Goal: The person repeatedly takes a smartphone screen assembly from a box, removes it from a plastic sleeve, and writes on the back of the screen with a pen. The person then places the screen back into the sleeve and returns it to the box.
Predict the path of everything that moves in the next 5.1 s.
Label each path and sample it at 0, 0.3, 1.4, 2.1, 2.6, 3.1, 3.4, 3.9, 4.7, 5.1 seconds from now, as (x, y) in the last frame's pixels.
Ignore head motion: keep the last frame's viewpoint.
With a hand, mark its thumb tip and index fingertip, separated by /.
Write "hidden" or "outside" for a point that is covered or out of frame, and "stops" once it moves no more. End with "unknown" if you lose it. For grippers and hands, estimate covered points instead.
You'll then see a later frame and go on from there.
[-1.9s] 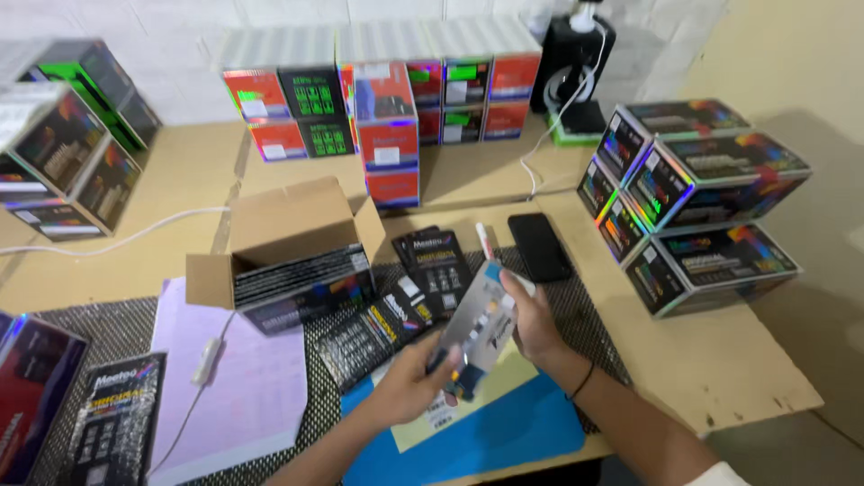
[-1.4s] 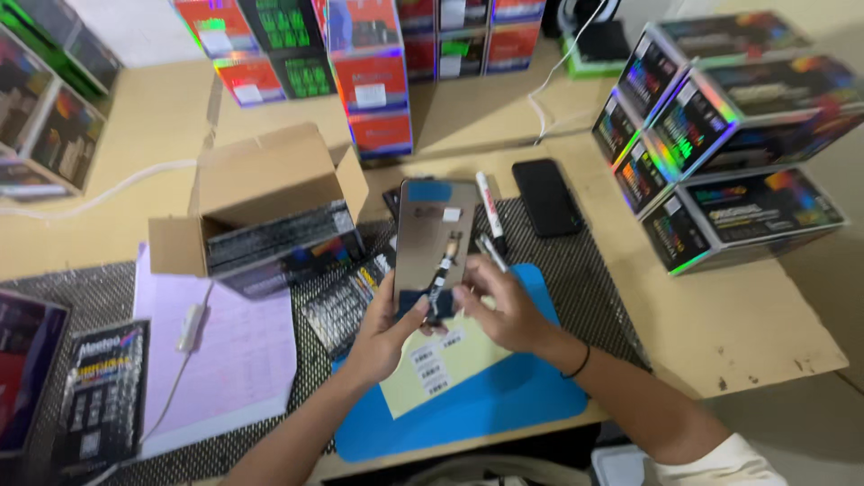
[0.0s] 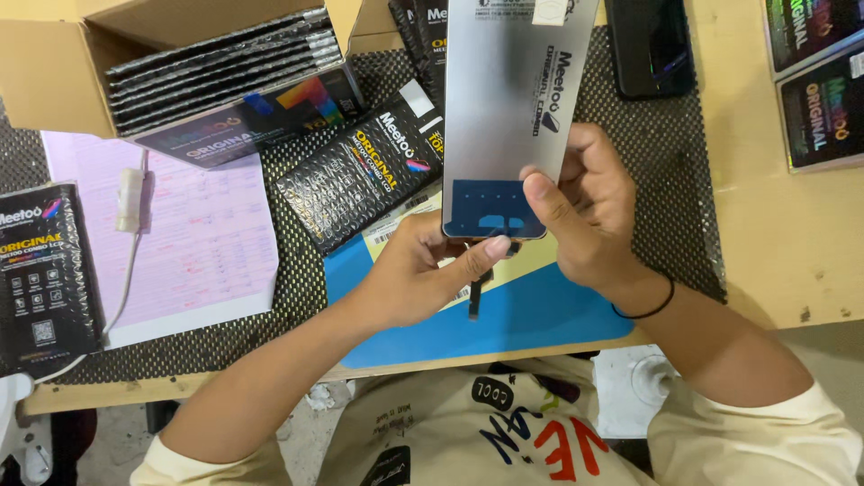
smartphone screen assembly: (510, 101) (523, 97) (531, 89) (654, 6) (548, 71) (480, 112) (436, 170) (389, 157) (503, 110) outside
clear printed protective film: hidden hidden hidden hidden hidden hidden hidden (389, 157) (495, 121) (431, 150)
left hand: (497, 249)/(512, 246) (490, 246)/(519, 245) (491, 240)/(500, 227) (505, 272)/(504, 251) (492, 289)/(502, 270) (501, 237)/(511, 239) (479, 236)/(486, 235) (234, 136)/(260, 111) (467, 194)/(446, 118) (378, 133)/(325, 63)
right hand: (535, 175)/(535, 146) (552, 163)/(547, 136) (540, 174)/(551, 151) (659, 71)/(679, 18) (566, 126)/(568, 117) (529, 164)/(511, 141) (493, 189)/(454, 185) (471, 173)/(465, 159) (512, 122)/(518, 141) (541, 193)/(543, 182)

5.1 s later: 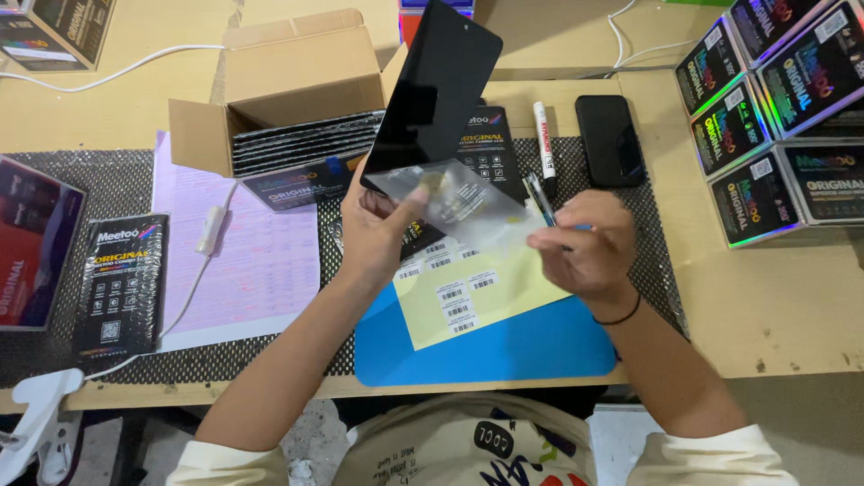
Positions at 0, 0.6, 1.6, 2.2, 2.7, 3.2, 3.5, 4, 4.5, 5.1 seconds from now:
smartphone screen assembly: (432, 97) (468, 113) (465, 153) (500, 235) (490, 233) (480, 221) (493, 191) (472, 177) (480, 157) (497, 181)
clear printed protective film: (459, 205) (484, 216) (499, 173) (504, 206) (493, 231) (484, 220) (493, 191) (472, 177) (480, 157) (497, 181)
left hand: (423, 191)/(392, 145) (431, 214)/(411, 155) (441, 212)/(427, 141) (442, 212)/(468, 209) (420, 205)/(442, 212) (410, 192)/(428, 207) (409, 182)/(430, 190) (406, 186)/(433, 187) (418, 203)/(443, 177) (427, 211)/(452, 193)
right hand: (536, 239)/(538, 232) (572, 235)/(569, 224) (576, 170)/(580, 192) (594, 167)/(599, 188) (598, 205)/(602, 222) (577, 196)/(589, 218) (578, 179)/(588, 202) (564, 173)/(559, 189) (481, 269)/(464, 228) (522, 207)/(498, 187)

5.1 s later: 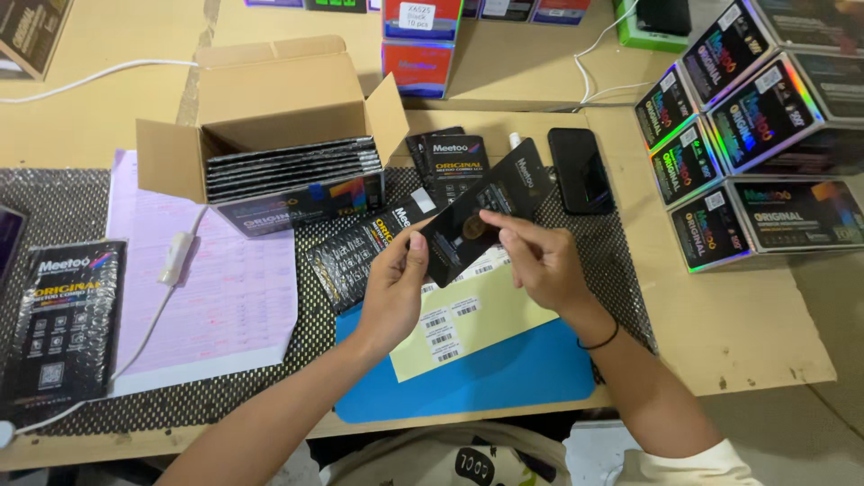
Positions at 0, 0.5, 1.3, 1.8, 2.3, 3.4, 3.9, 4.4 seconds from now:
smartphone screen assembly: (483, 212) (472, 205) (504, 244) (424, 206) (421, 194) (375, 183) (379, 188) (382, 184)
left hand: (415, 241)/(438, 222) (386, 213)/(415, 208) (456, 264)/(476, 264) (411, 231)/(407, 227) (403, 226)/(404, 229) (351, 210)/(369, 216) (352, 214)/(371, 218) (362, 214)/(379, 215)
right hand: (507, 237)/(484, 217) (560, 201)/(568, 164) (597, 199)/(538, 206) (458, 311)/(456, 303) (453, 320)/(455, 302) (459, 319)/(455, 302) (461, 319)/(456, 304) (483, 312)/(479, 309)

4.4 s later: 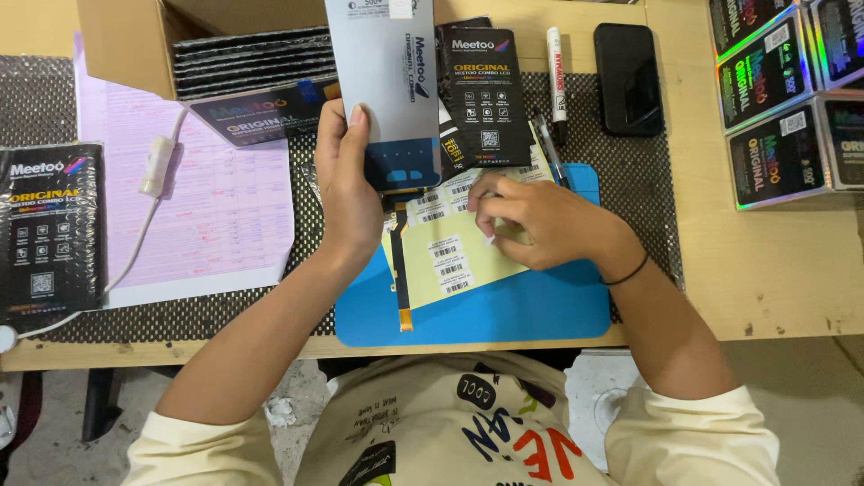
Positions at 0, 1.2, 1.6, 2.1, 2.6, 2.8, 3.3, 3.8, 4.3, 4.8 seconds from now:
smartphone screen assembly: (386, 74) (502, 140) (514, 151) (495, 140) (475, 159) (478, 160) (448, 138) (454, 144) (467, 154) (463, 161)
black and clear pen: (549, 153) (549, 153) (549, 153) (549, 153) (549, 153) (549, 153) (581, 163) (646, 117) (659, 213) (652, 217)
small white barcode sticker: (489, 236) (516, 171) (499, 178) (485, 165) (473, 183) (474, 183) (458, 159) (462, 161) (476, 175) (480, 184)
left hand: (361, 113)/(383, 116) (500, 213)/(482, 169) (505, 225)/(493, 185) (487, 201)/(474, 173) (449, 157)/(475, 134) (451, 156)/(475, 157) (437, 136)/(450, 134) (469, 175)/(451, 140) (488, 201)/(463, 151) (490, 222)/(460, 154)
right hand: (500, 240)/(496, 236) (521, 168)/(533, 137) (502, 180)/(522, 152) (504, 168)/(528, 158) (484, 187)/(505, 173) (485, 194)/(503, 177) (563, 167)/(582, 173) (578, 157)/(596, 141) (511, 180)/(536, 186) (514, 170)/(541, 201)

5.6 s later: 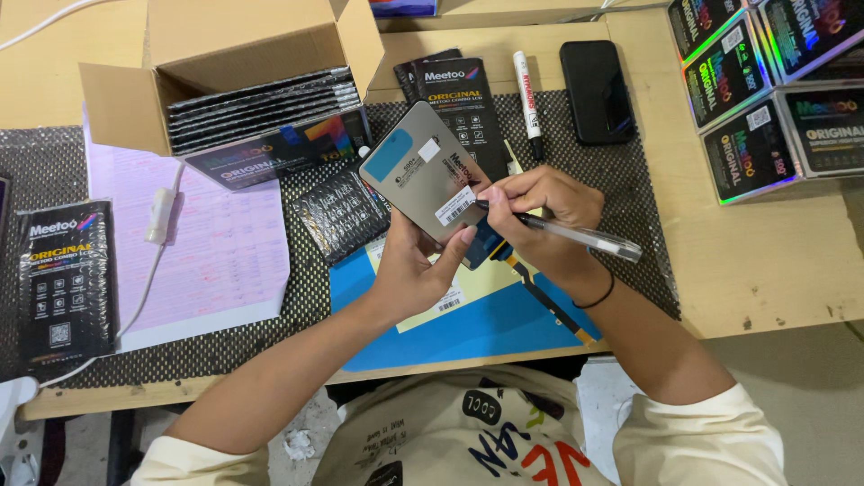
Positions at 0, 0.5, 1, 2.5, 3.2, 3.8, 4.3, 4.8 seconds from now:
smartphone screen assembly: (436, 185) (437, 183) (439, 181) (491, 188) (525, 152) (516, 119) hidden hidden
black Meetoo bubble sleeve: (343, 213) (343, 213) (343, 213) (343, 213) (359, 213) (372, 202) (402, 196) (248, 105)
black Meetoo bubble sleeve: (462, 108) (462, 108) (462, 108) (462, 108) (462, 108) (462, 108) (462, 108) (458, 130)
black and clear pen: (560, 229) (563, 232) (565, 237) hidden (545, 209) hidden hidden hidden
small white barcode sticker: (455, 207) (458, 206) (458, 206) (482, 204) (522, 157) (500, 132) hidden hidden
left hand: (466, 234)/(432, 177) (473, 235)/(441, 179) (471, 235)/(440, 181) (459, 218)/(451, 163) (428, 231)/(381, 143) (460, 221)/(398, 118) (412, 179)/(389, 107) (234, 123)/(237, 96)
right hand: (482, 184)/(506, 213) (489, 185)/(513, 218) (488, 186)/(517, 219) (526, 154)/(530, 96) (578, 124)/(592, 85) (570, 123)/(605, 89) (474, 191)/(474, 158) (483, 170)/(487, 139)

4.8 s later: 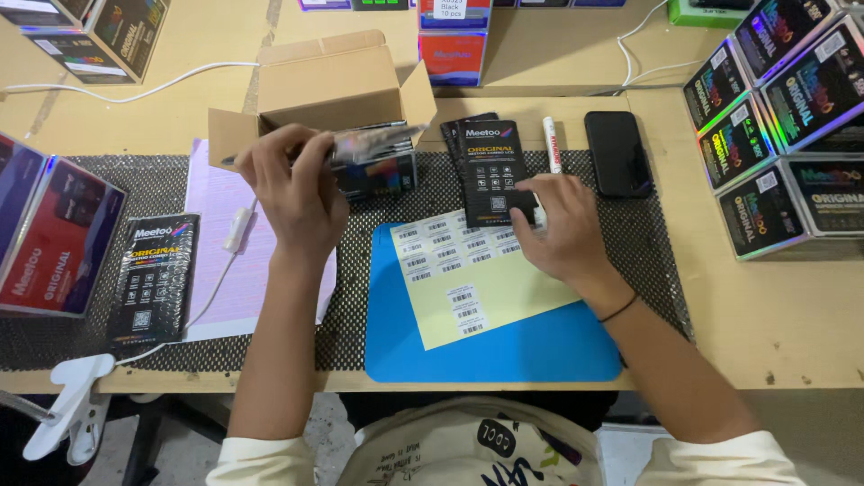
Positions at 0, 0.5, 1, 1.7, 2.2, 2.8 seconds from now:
black Meetoo bubble sleeve: (344, 144) (334, 124) stops
black Meetoo bubble sleeve: (494, 173) (495, 174) (527, 124) (473, 223) (450, 206) (403, 227)
smartphone screen assembly: hidden hidden hidden hidden (538, 183) (520, 238)
left hand: (326, 158)/(332, 139) (363, 149)/(351, 130) (412, 183)/(373, 114) (485, 251)/(470, 182) (456, 245)/(451, 162) (482, 255)/(475, 262)
right hand: (513, 212)/(518, 187) (524, 207)/(542, 193) (546, 200)/(566, 186) (543, 207)/(530, 209) (596, 166)/(574, 182) (545, 202)/(533, 208)

